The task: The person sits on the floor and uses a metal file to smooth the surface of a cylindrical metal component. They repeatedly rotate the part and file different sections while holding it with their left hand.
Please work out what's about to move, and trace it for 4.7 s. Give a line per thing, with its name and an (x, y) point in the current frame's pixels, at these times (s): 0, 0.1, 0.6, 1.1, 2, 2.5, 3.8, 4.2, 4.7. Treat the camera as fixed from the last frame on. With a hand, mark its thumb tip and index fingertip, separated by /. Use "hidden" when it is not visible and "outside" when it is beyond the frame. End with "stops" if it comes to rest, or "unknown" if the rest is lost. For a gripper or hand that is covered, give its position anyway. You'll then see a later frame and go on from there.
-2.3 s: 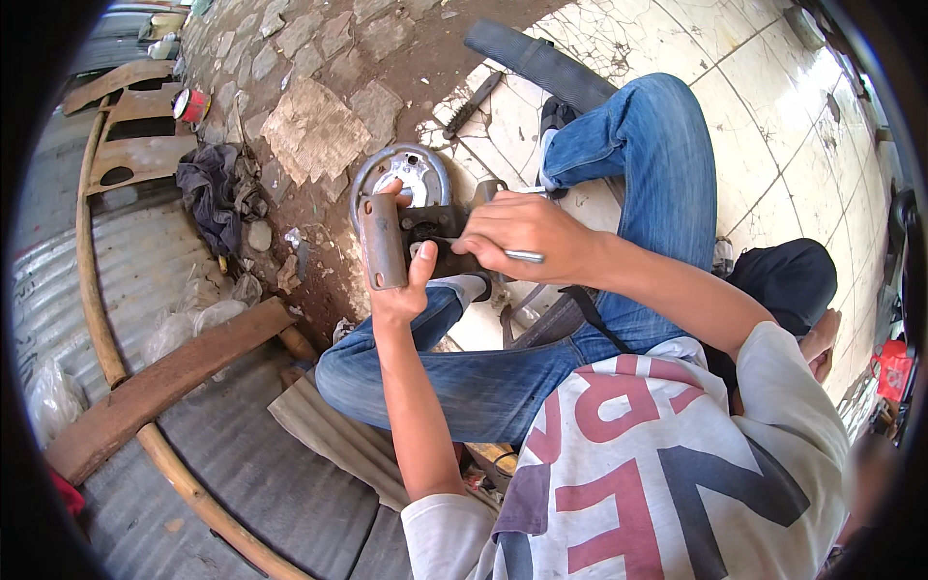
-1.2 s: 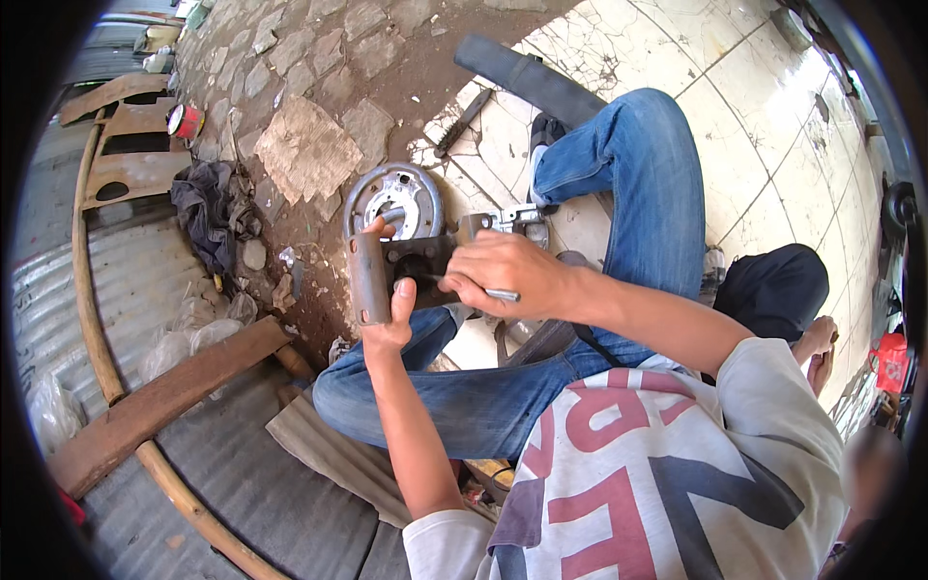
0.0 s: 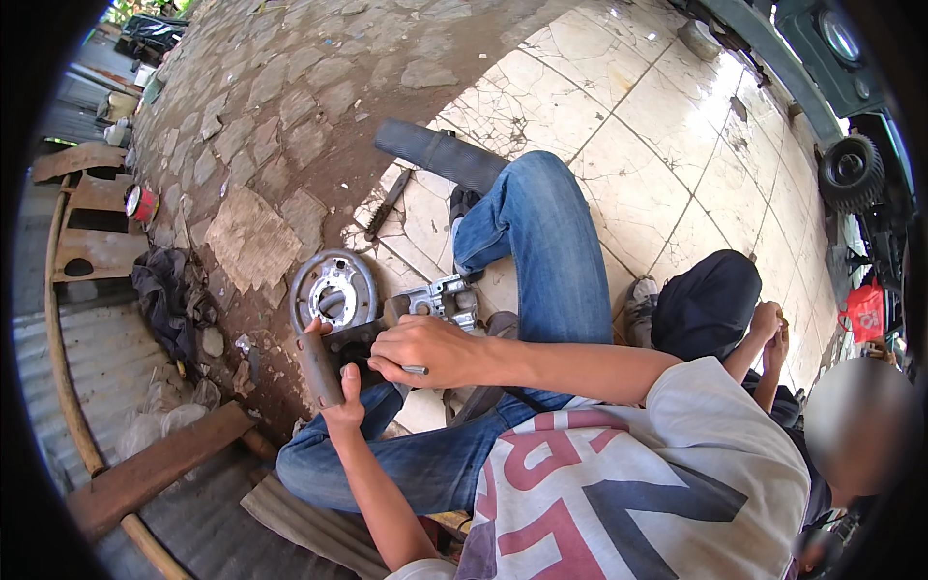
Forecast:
rusty metal bracket with cylindrical shaft: (354, 349) (352, 350) (347, 359) (328, 358) (332, 345) (350, 333) (354, 333) (367, 330) (352, 327)
thin silver metal file: (392, 365) (392, 372) (392, 341) (412, 357) (370, 372) (386, 368) (417, 338) (391, 306) (414, 329)
left hand: (353, 363)/(314, 322) (351, 362)/(312, 322) (350, 379)/(310, 326) (308, 394)/(277, 337) (317, 386)/(288, 338) (341, 363)/(303, 327) (355, 346)/(305, 319) (399, 343)/(319, 308) (373, 342)/(313, 301)
right hand: (378, 369)/(385, 364) (379, 373)/(384, 364) (383, 349)/(384, 350) (404, 351)/(403, 356) (358, 377)/(364, 368) (376, 368)/(374, 360) (415, 345)/(402, 334) (394, 322)/(377, 303) (392, 320)/(377, 315)

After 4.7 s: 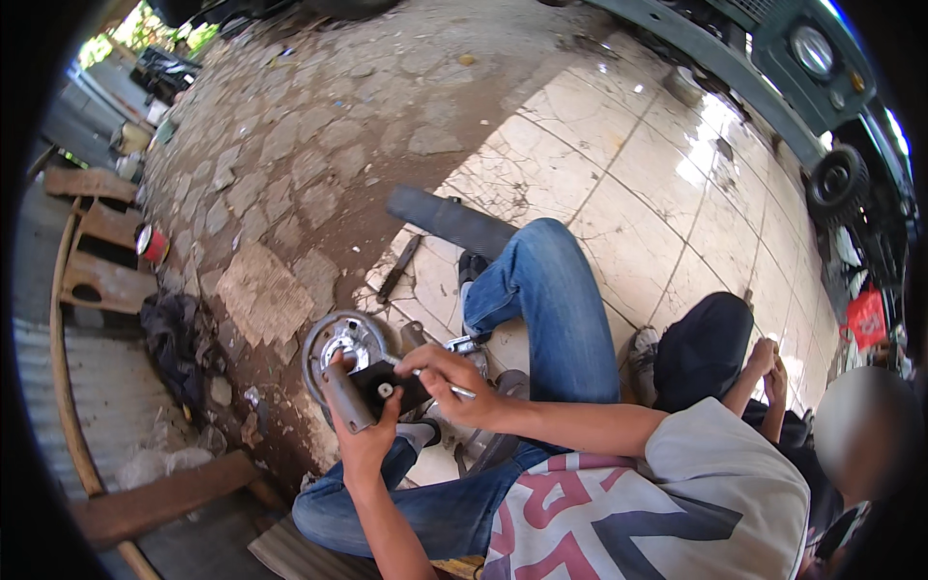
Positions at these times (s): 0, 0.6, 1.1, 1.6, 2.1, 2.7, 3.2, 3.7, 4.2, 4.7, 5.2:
rusty metal bracket with cylindrical shaft: (377, 381) (390, 376) (388, 380) (380, 394) (378, 398) (379, 407) (382, 404) (380, 399) stops
thin silver metal file: (439, 383) (451, 381) (441, 395) (434, 405) (429, 410) (433, 418) (437, 417) (440, 416) (427, 409) (429, 403) (441, 394)
left hand: (396, 395)/(339, 355) (394, 382)/(361, 350) (398, 382)/(360, 352) (393, 397)/(348, 368) (377, 404)/(342, 374) (380, 421)/(340, 389) (379, 415)/(338, 392) (390, 408)/(344, 381) (385, 400)/(340, 375) (382, 398)/(338, 371) (389, 398)/(341, 367)
right hand: (419, 374)/(404, 370) (430, 367)/(425, 384) (420, 401)/(419, 394) (416, 406)/(412, 404) (418, 410)/(412, 415) (421, 419)/(417, 420) (420, 419)/(417, 418) (423, 413)/(419, 417) (410, 407)/(412, 408) (413, 405)/(413, 406) (422, 394)/(417, 395)

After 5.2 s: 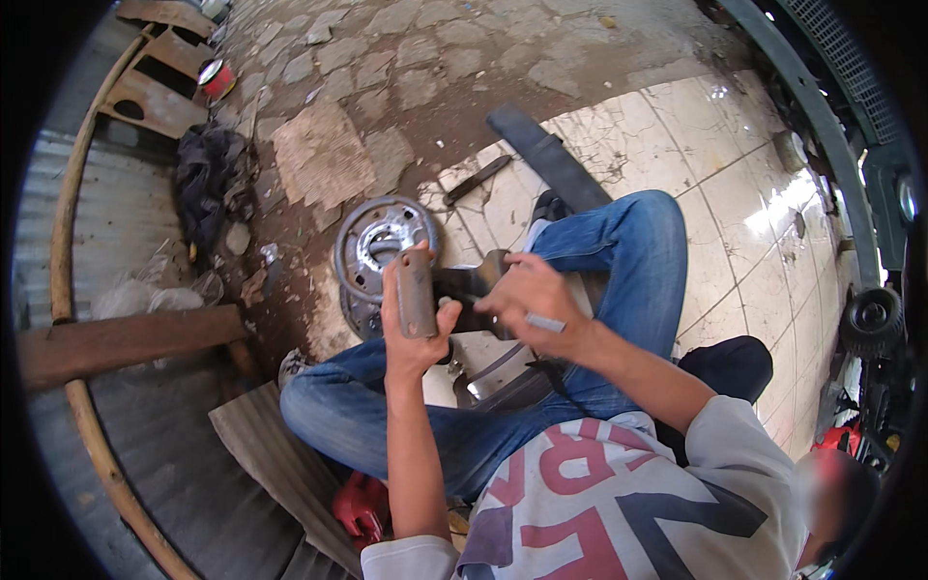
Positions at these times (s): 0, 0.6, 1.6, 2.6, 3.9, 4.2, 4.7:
rusty metal bracket with cylindrical shaft: (451, 290) (446, 290) (417, 300) (441, 296) (453, 272) (448, 286) (451, 296)
thin silver metal file: (518, 315) (501, 340) (488, 336) (525, 336) (511, 302) (521, 295) (512, 309)
left hand: (463, 299)/(418, 247) (464, 296)/(415, 245) (408, 328)/(367, 270) (441, 303)/(393, 260) (470, 281)/(424, 231) (465, 296)/(427, 239) (464, 309)/(433, 246)
right hand: (498, 307)/(490, 307) (487, 328)/(480, 326) (471, 331)/(467, 326) (513, 319)/(503, 324) (486, 288)/(484, 296) (492, 274)/(486, 292) (483, 302)/(484, 313)

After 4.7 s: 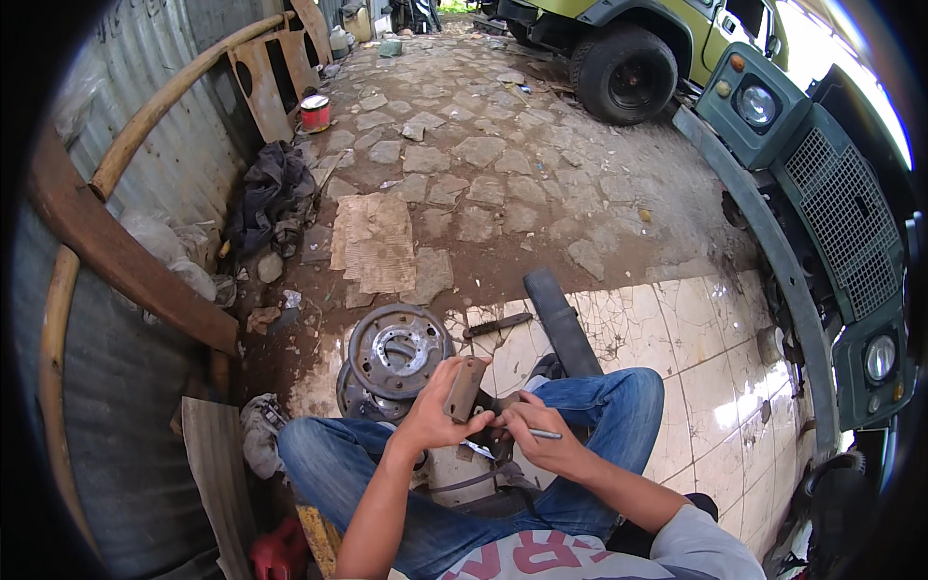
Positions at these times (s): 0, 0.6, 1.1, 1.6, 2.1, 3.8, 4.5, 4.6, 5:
rusty metal bracket with cylindrical shaft: (483, 403) (476, 394) (480, 394) (477, 396) (480, 395) (475, 394) (466, 396) (463, 395) (475, 393)
thin silver metal file: (525, 428) (518, 410) (522, 416) (519, 423) (519, 423) (510, 437) (511, 442) (519, 429) (520, 435)
left hand: (489, 417)/(484, 362) (482, 400)/(470, 346) (483, 399)/(475, 352) (486, 404)/(471, 353) (485, 398)/(476, 354) (477, 399)/(464, 349) (462, 400)/(453, 352) (463, 396)/(453, 351) (476, 393)/(469, 344)
right hand: (506, 415)/(500, 425) (503, 412)/(496, 408) (502, 424)/(494, 404) (500, 429)/(491, 414) (501, 429)/(492, 416) (500, 440)/(491, 431) (500, 446)/(491, 436) (506, 437)/(499, 426) (504, 439)/(497, 427)

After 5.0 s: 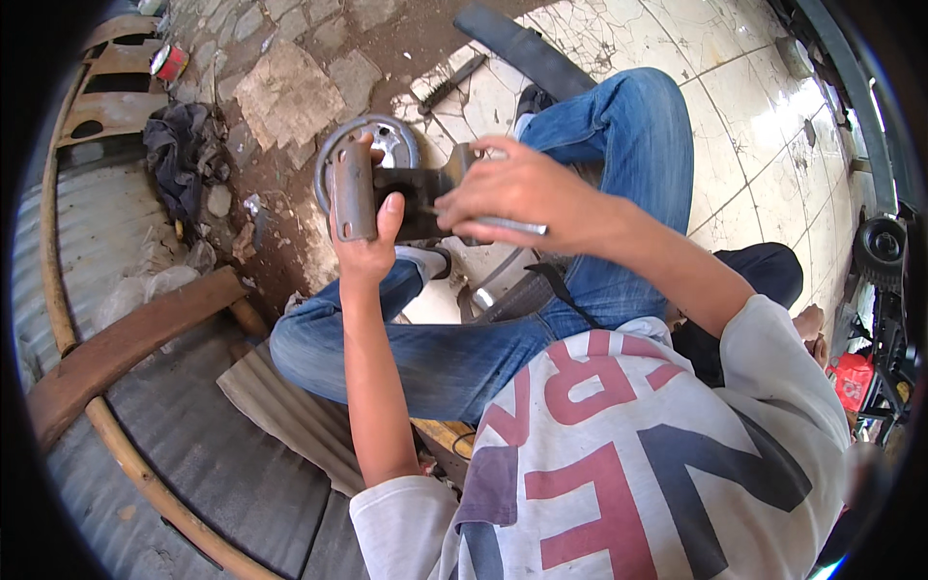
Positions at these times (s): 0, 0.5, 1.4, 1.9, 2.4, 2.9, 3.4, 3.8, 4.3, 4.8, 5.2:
rusty metal bracket with cylindrical shaft: (405, 194) (401, 198) (391, 191) (396, 194) (402, 193) (400, 185) (399, 177) (411, 168) (405, 189) (414, 191) (401, 193)
thin silver metal file: (487, 220) (478, 228) (467, 258) (444, 248) (453, 236) (451, 244) (465, 240) (474, 233) (449, 251) (458, 255) (450, 260)
left hand: (402, 194)/(365, 143) (396, 217)/(358, 150) (352, 234)/(321, 176) (373, 230)/(331, 195) (379, 215)/(338, 185) (368, 207)/(338, 167) (380, 180)/(348, 151) (393, 166)/(362, 141) (385, 207)/(344, 173) (401, 204)/(361, 168) (378, 213)/(345, 174)
right hand: (467, 236)/(450, 224) (465, 241)/(449, 229) (455, 267)/(439, 249) (431, 252)/(436, 233) (439, 244)/(444, 228) (437, 253)/(440, 237) (442, 246)/(442, 233) (448, 237)/(448, 225) (438, 257)/(431, 240) (446, 255)/(431, 238) (443, 265)/(424, 248)

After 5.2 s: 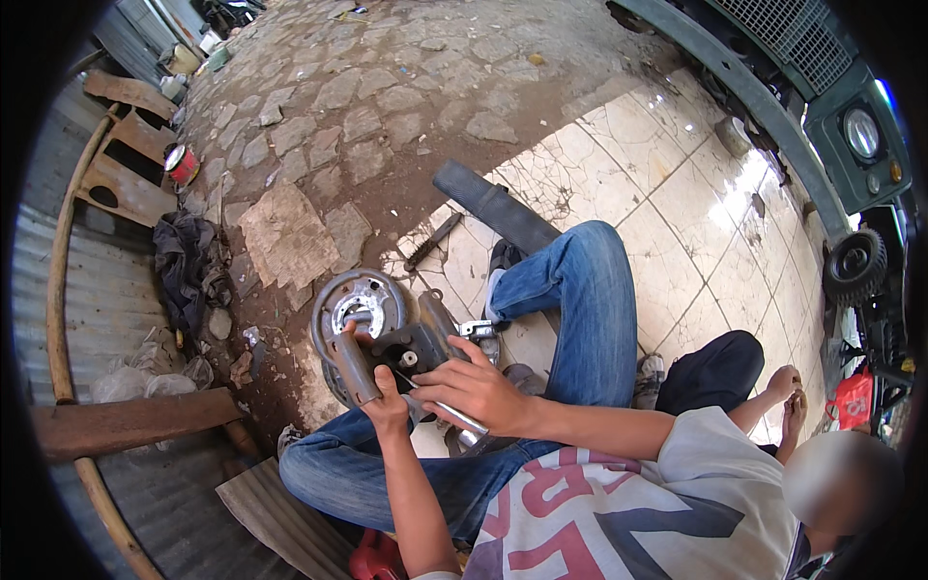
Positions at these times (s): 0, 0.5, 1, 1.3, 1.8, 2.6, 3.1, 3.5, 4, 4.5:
rusty metal bracket with cylindrical shaft: (397, 349) (400, 348) (404, 355) (416, 348) (432, 339) (422, 362) (415, 365) (415, 371) (410, 361) (399, 359)
thin silver metal file: (439, 403) (478, 411) (470, 369) (480, 359) (488, 356) (469, 344) (463, 342) (464, 349) (465, 370) (460, 378)
left hand: (380, 365)/(350, 329) (388, 355)/(355, 322) (434, 379)/(368, 321) (431, 369)/(384, 312) (436, 357)/(404, 302) (430, 372)/(400, 323) (433, 372)/(389, 321) (443, 387)/(387, 333) (425, 371)/(381, 328) (414, 366)/(369, 324)
right hand: (434, 407)/(418, 394) (457, 407)/(444, 400) (454, 374)/(444, 367) (460, 364)/(449, 357) (465, 358)/(453, 352) (449, 355)/(442, 356) (446, 360)/(441, 361) (444, 365)/(438, 366) (445, 378)/(436, 376) (450, 384)/(427, 383)

